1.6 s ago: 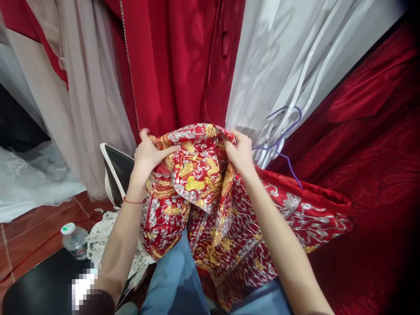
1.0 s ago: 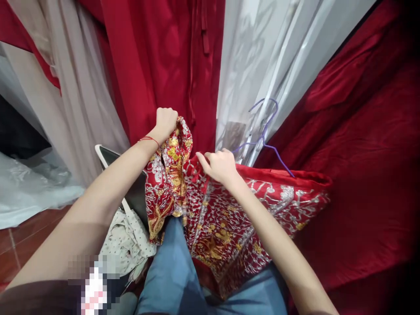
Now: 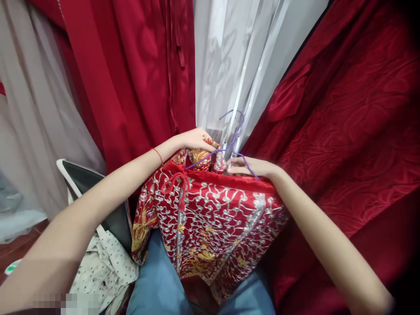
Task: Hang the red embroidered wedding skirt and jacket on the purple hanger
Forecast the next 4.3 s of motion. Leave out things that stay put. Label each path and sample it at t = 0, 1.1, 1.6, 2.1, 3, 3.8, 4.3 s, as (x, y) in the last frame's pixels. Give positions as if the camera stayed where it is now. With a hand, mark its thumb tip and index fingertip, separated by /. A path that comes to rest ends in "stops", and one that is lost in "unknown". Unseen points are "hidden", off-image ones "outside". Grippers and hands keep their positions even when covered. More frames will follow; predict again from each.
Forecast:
red and gold embroidered jacket: (194, 160) (198, 158) (197, 155) (197, 155) (159, 180) (157, 201) (156, 177)

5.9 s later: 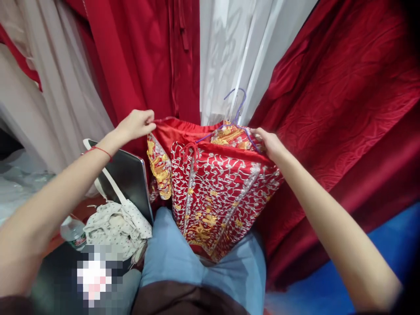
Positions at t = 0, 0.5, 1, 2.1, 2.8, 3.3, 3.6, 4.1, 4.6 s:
red and gold embroidered jacket: (174, 144) (187, 136) (195, 156) (204, 152) (204, 149) (236, 164) (230, 157) (214, 152) (219, 163)
left hand: (155, 131)/(151, 131) (178, 134)/(171, 133) (244, 138)/(249, 126) (243, 140)/(241, 135) (254, 137)/(243, 138) (237, 140)/(242, 137) (240, 149)/(241, 144) (242, 143)/(244, 141) (239, 142)/(242, 140)
right hand: (249, 127)/(244, 136) (249, 142)/(252, 147) (244, 153)/(249, 164) (241, 148)/(240, 147) (279, 165)/(274, 164) (251, 192)/(246, 186) (258, 191)/(257, 188) (263, 186)/(259, 181) (232, 182)/(232, 182)

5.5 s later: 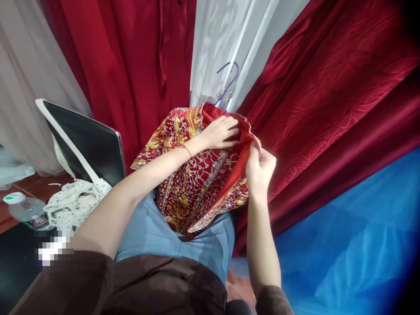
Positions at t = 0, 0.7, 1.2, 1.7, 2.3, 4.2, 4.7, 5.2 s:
red and gold embroidered jacket: (200, 144) (201, 146) (201, 150) (197, 150) (209, 147) (202, 158) (203, 157) (205, 160)
left hand: (239, 140)/(237, 134) (222, 140)/(223, 135) (162, 146)/(161, 141) unknown

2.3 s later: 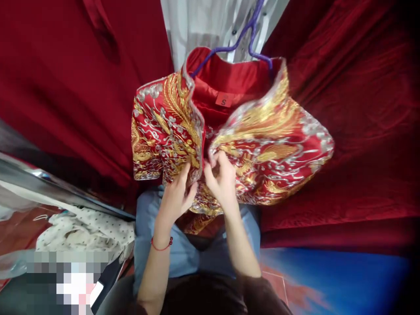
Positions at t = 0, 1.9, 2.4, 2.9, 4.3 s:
red and gold embroidered jacket: (217, 144) (206, 146) (208, 145) (211, 147) (211, 147)
left hand: (194, 186)/(193, 165) (198, 207)/(198, 201) unknown
right hand: (208, 165)/(211, 171) (203, 201)/(204, 210) (204, 208)/(206, 211) unknown

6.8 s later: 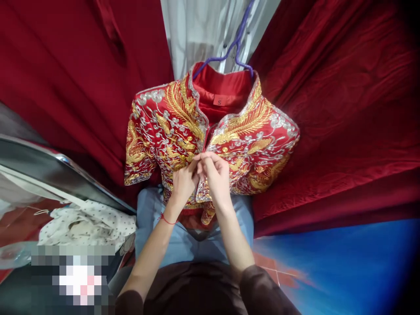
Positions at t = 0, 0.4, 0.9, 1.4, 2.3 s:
red and gold embroidered jacket: (209, 144) (208, 143) (209, 152) (208, 149) (207, 163)
left hand: (197, 169)/(197, 168) (200, 162)/(196, 162) (156, 110)/(133, 92) (132, 83)/(144, 94) (206, 119)/(181, 92)
right hand: (203, 153)/(195, 160) (206, 120)/(194, 129) (265, 133)/(263, 136) (286, 121)/(301, 129) (226, 142)/(255, 97)

